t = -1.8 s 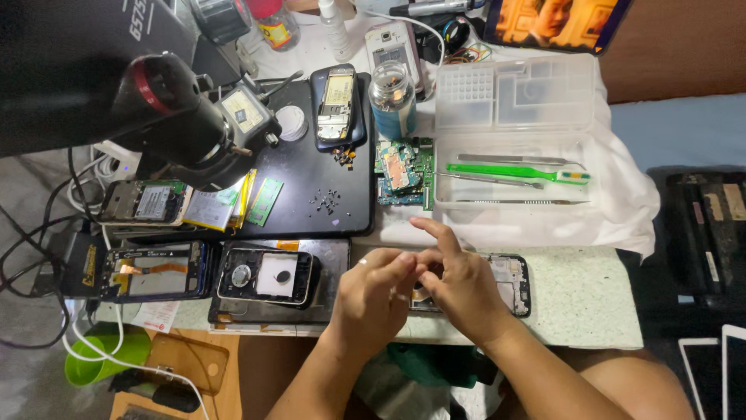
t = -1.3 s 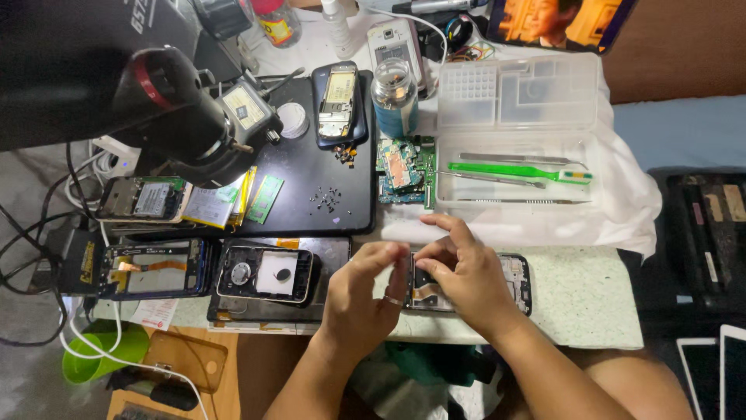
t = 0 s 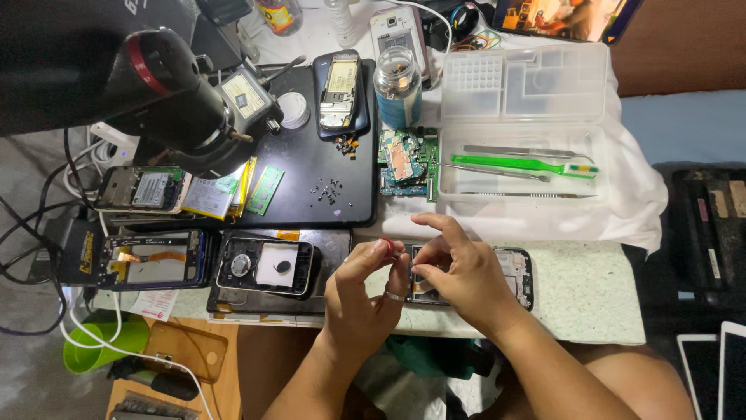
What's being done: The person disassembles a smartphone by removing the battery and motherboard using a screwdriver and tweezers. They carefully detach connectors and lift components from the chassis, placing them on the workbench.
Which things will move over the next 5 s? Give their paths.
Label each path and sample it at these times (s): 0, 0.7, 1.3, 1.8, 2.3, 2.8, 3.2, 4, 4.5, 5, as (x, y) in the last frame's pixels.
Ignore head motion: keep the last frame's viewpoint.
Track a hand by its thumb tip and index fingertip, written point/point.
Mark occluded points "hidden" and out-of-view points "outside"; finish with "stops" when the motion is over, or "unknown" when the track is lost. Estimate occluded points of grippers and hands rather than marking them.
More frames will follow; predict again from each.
small red-handled screwdriver: (390, 250) (403, 259) (401, 256) (400, 265) (413, 265) (409, 267) (408, 261) (382, 270) (384, 272) (320, 314)
left hand: (405, 260)/(381, 243) (407, 272)/(392, 256) (410, 269)/(399, 254) (402, 264)/(384, 261) (402, 271)/(409, 250) (423, 275)/(405, 255) (411, 277)/(400, 259) (402, 269)/(367, 255) (397, 272)/(359, 258) (341, 311)/(284, 315)
right hand: (416, 268)/(416, 220) (421, 266)/(416, 223) (424, 269)/(419, 224) (424, 268)/(417, 258) (423, 271)/(418, 263) (423, 277)/(411, 262) (426, 274)/(414, 253) (420, 280)/(408, 228) (414, 281)/(409, 232) (341, 190)/(331, 152)

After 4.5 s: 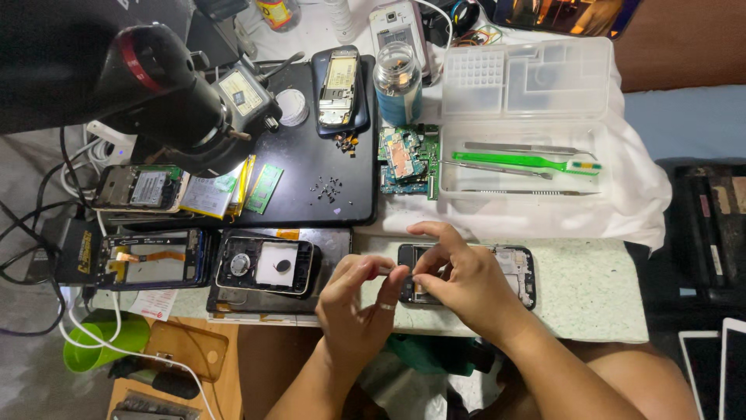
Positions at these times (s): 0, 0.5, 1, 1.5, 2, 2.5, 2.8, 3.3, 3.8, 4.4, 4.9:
small red-handled screwdriver: (388, 272) (324, 316) (312, 321) (367, 299) (385, 287) (409, 287) (408, 287) (417, 277) (417, 286) (395, 284) (397, 281)
left hand: (401, 271)/(362, 258) (345, 312)/(288, 318) (337, 313)/(278, 319) (378, 299)/(350, 293) (388, 286)/(368, 278) (392, 294)/(395, 280) (402, 288)/(398, 281) (428, 282)/(415, 267) (408, 293)/(411, 278) (406, 288)/(386, 266) (405, 284)/(391, 268)
right hand: (418, 280)/(412, 231) (343, 188)/(333, 150) (371, 195)/(370, 162) (409, 298)/(392, 244) (411, 297)/(394, 242) (415, 292)/(395, 244) (411, 292)/(398, 241) (420, 288)/(398, 236) (416, 293)/(401, 231) (407, 291)/(395, 234) (413, 290)/(396, 237)

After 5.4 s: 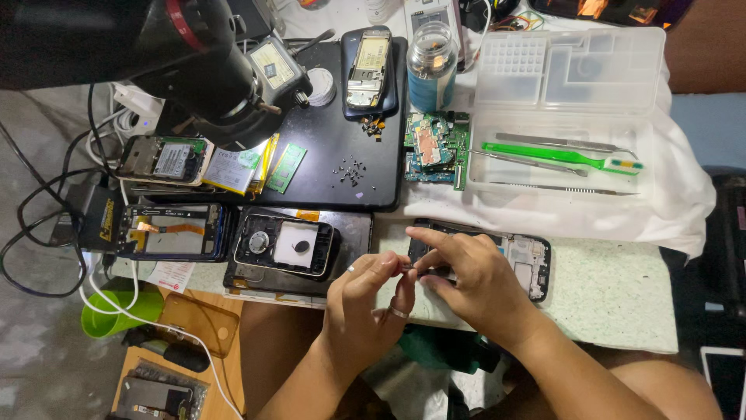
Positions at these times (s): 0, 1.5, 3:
left hand: (413, 273)/(392, 257) (403, 270)/(388, 252) (413, 262)/(383, 238)
right hand: (424, 282)/(412, 232) (419, 271)/(409, 232) (429, 267)/(421, 229)

